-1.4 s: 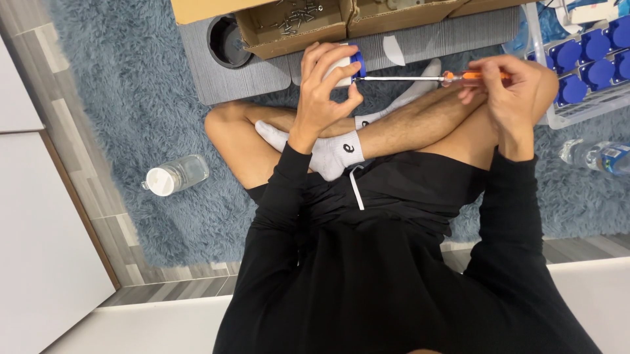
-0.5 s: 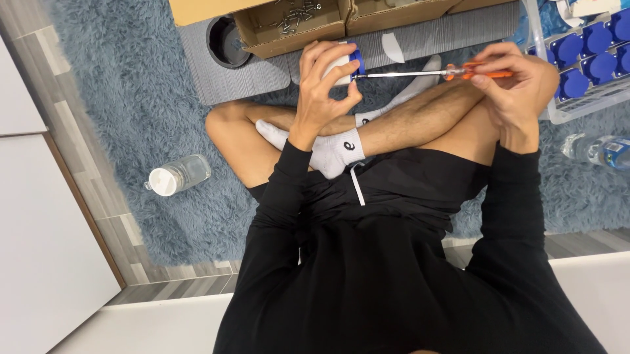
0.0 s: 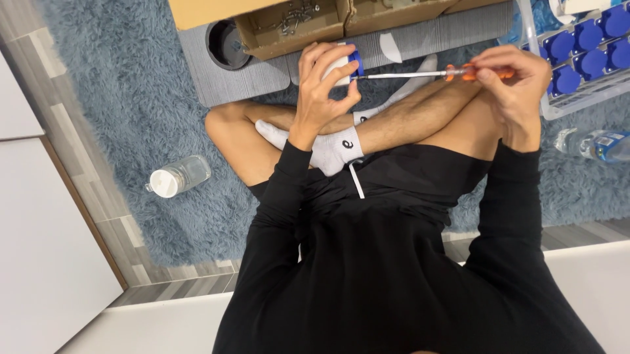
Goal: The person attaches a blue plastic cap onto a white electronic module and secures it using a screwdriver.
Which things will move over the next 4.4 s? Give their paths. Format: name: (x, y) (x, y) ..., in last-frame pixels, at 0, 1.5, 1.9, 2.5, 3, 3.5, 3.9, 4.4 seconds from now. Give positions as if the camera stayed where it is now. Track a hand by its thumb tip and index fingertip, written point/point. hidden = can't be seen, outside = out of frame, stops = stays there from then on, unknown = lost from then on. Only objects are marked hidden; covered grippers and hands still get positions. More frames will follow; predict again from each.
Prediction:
orange-handled screwdriver: (445, 73) (455, 28) (438, 17) (432, 18) stops
white plastic module housing: (339, 66) (344, 51) (338, 50) (331, 49) (340, 62) stops
blue cap with black socket insert: (357, 64) (366, 46) (358, 45) (352, 50) (374, 83) (363, 130) (310, 118) (330, 126)
right hand: (476, 66)/(479, 63) (477, 29)/(483, 20) (463, 19)/(462, 14) (342, 68)/(346, 30) (361, 98)/(382, 49) (372, 131)/(372, 116) (512, 76)/(493, 85) (453, 34)/(454, 30)

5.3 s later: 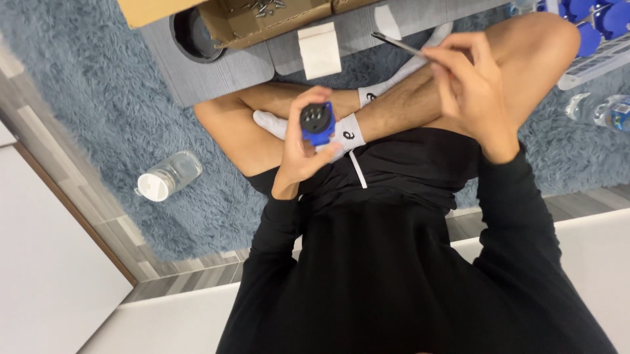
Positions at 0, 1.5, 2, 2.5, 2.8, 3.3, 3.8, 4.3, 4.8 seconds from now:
orange-handled screwdriver: (431, 59) (392, 124) (391, 121) (395, 119) (389, 122) (391, 114) (392, 116) (384, 125) (389, 112)
blue cap with black socket insert: (317, 122) (329, 122) (314, 116) (323, 117) (321, 114) (314, 110) (320, 108) (322, 109) (313, 108)
left hand: (337, 141)/(326, 100) (340, 118)/(330, 105) (325, 113)/(313, 99) (332, 116)/(326, 101) (330, 116)/(323, 99) (322, 111)/(313, 94) (327, 111)/(319, 92) (327, 109)/(324, 96) (329, 108)/(313, 93)
right hand: (435, 59)/(423, 48) (387, 119)/(369, 120) (388, 111)/(366, 115) (393, 105)/(363, 113) (384, 111)/(360, 114) (385, 102)/(363, 107) (389, 102)/(359, 111) (369, 123)/(357, 116) (372, 107)/(369, 101)

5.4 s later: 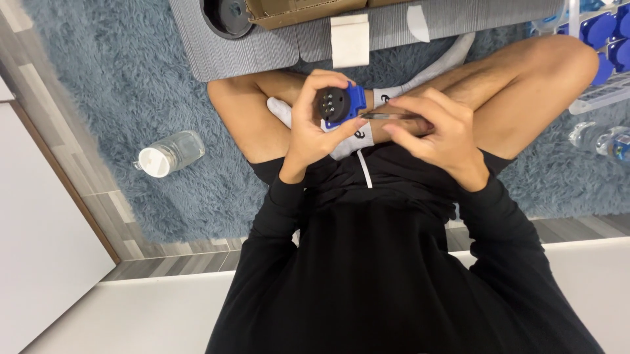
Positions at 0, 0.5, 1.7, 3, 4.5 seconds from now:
orange-handled screwdriver: (411, 117) (392, 134) (408, 137) (397, 133) (425, 113)
blue cap with black socket insert: (341, 104) (363, 115) (368, 130) (362, 114) (367, 102)
left hand: (365, 119)/(346, 86) (363, 106)/(377, 92) (349, 103)/(374, 98) (360, 112)/(372, 89) (370, 123)/(357, 82)
right hand: (384, 119)/(388, 101) (351, 129)/(359, 92) (358, 163)/(366, 106) (356, 144)/(375, 92) (385, 106)/(380, 82)

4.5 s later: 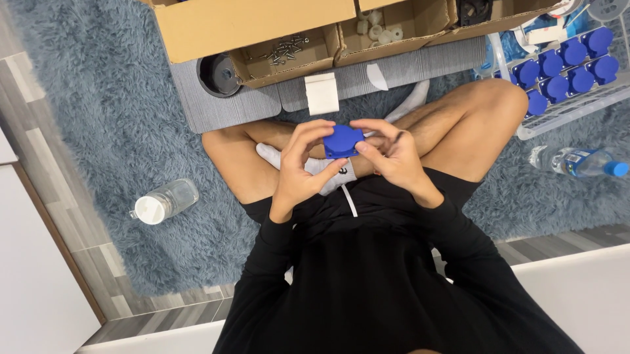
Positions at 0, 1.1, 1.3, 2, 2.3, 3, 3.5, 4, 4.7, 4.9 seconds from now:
orange-handled screwdriver: (393, 148) (391, 154) (390, 150) (390, 148) (393, 154) (385, 157) (362, 149) (352, 158) (346, 168) (346, 168)
white plastic module housing: (322, 93) (322, 93) (322, 93) (322, 93) (322, 93) (322, 93) (322, 93) (322, 93) (310, 102) (326, 121)
blue cap with black socket insert: (343, 142) (338, 143) (340, 142) (342, 142) (340, 141) (335, 141) (249, 11) hidden hidden hidden
left hand: (346, 159)/(331, 126) (339, 156)/(330, 123) (345, 159)/(333, 126) (347, 162)/(332, 126) (340, 156)/(331, 122) (336, 153)/(330, 122) (261, 20)/(241, 8) (280, 43)/(264, 23) (323, 116)/(318, 86) (346, 139)/(320, 92)
right hand: (359, 144)/(352, 125) (359, 145)/(352, 127) (359, 140)/(352, 124) (361, 142)/(354, 129) (359, 146)/(352, 129) (352, 150)/(351, 135) (348, 151)/(345, 142) (346, 161)/(341, 155) (346, 150)/(344, 142) (360, 131)/(351, 120)

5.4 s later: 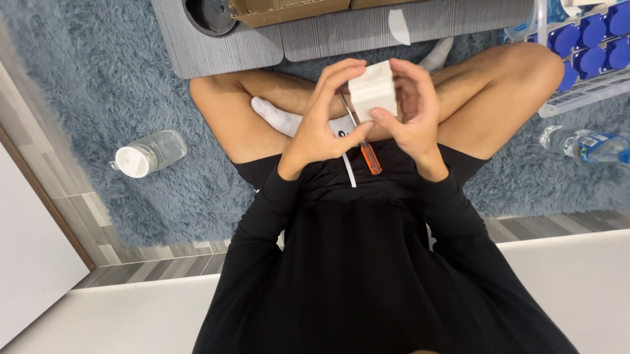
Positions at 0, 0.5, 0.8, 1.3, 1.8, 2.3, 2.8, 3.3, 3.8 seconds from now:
white plastic module housing: (373, 92) (372, 96) (372, 94) (368, 95) (364, 94) (372, 95) (365, 93) (360, 102) (369, 102)
left hand: (372, 120)/(363, 70) (361, 111)/(360, 66) (359, 111)/(356, 63) (335, 99)/(356, 61) (367, 130)/(346, 69) (370, 128)/(343, 63) (360, 115)/(346, 65) (355, 120)/(343, 62) (365, 129)/(351, 77)
right hand: (372, 110)/(395, 63) (360, 113)/(395, 82) (363, 110)/(398, 79) (360, 115)/(393, 83) (390, 121)/(384, 67) (383, 111)/(384, 65) (380, 121)/(379, 66) (365, 124)/(378, 65) (384, 113)/(377, 60)

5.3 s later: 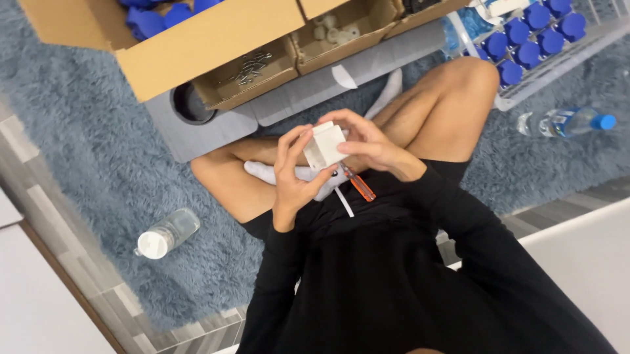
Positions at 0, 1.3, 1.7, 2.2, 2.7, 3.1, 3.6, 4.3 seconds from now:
white plastic module housing: (326, 146) (322, 139) (321, 139) (305, 131) (308, 106) (309, 107) (302, 102) (298, 97)
small flat white plastic piece: (344, 77) (344, 77) (344, 77) (344, 77) (342, 80) (340, 95) (292, 92) (285, 90)
left hand: (336, 162)/(309, 128) (315, 155)/(302, 124) (325, 159)/(303, 122) (328, 146)/(291, 111) (326, 120)/(293, 91) (324, 122)/(287, 92) (321, 116)/(286, 89) (316, 109)/(285, 84)
right hand: (337, 144)/(321, 119) (320, 159)/(336, 122) (322, 158)/(337, 121) (331, 140)/(334, 102) (348, 87)/(348, 84) (346, 89)/(344, 84) (303, 98)/(296, 98) (297, 98)/(290, 98)

